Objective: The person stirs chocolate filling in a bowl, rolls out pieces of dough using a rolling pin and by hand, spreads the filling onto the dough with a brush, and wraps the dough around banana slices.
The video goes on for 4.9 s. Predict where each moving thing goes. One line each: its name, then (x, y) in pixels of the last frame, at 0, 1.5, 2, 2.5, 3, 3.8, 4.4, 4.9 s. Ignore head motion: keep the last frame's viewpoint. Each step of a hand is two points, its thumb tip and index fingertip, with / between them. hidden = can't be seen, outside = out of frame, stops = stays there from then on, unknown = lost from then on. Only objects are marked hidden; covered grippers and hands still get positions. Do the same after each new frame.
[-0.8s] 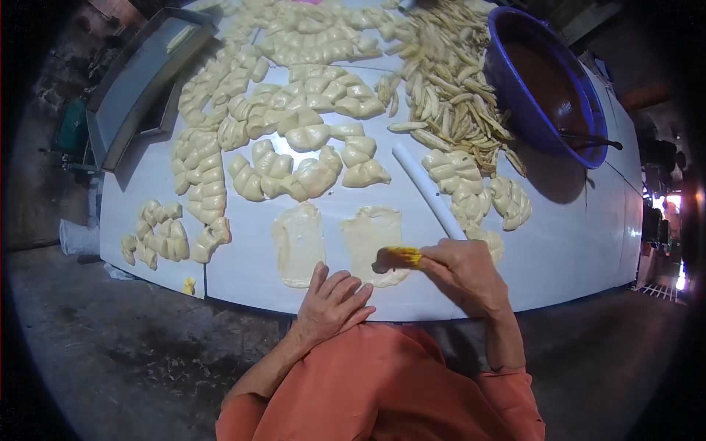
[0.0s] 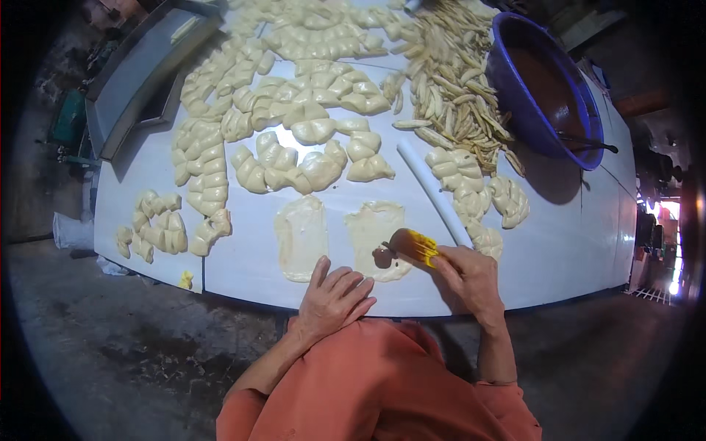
yellow spatula brush: (415, 248) (350, 257) (566, 129) (538, 120) (522, 133) (334, 254) (581, 152) (534, 171)
left hand: (371, 298)/(368, 281) (319, 307)/(310, 264) (300, 295)/(289, 272) (290, 293)/(281, 270) (302, 292)/(289, 269) (324, 300)/(310, 263) (309, 297)/(302, 274) (302, 295)/(296, 279)
right hand: (433, 262)/(435, 256) (370, 274)/(376, 263) (572, 144)/(573, 143) (549, 130)/(546, 126) (532, 144)/(527, 144) (364, 267)/(360, 257) (572, 183)/(579, 167) (537, 191)/(539, 186)

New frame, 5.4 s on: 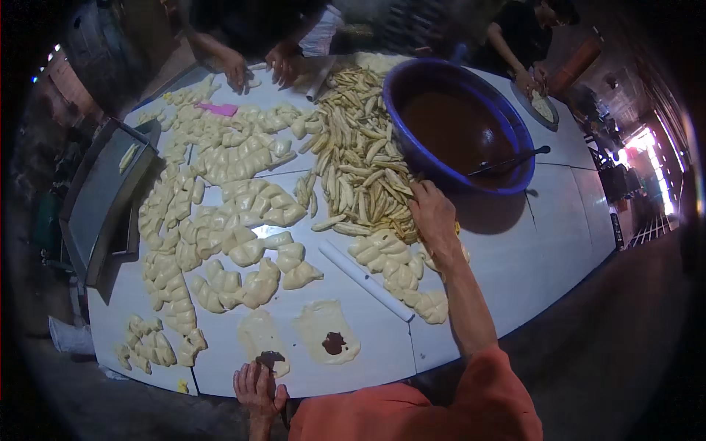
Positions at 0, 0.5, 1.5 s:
banana slice: hidden (398, 227) (302, 356)
left hand: (280, 383)/(264, 366) (287, 380)/(268, 366) (304, 359)/(298, 350)
right hand: (414, 198)/(415, 186) (400, 234)/(397, 233) (317, 356)/(314, 348)

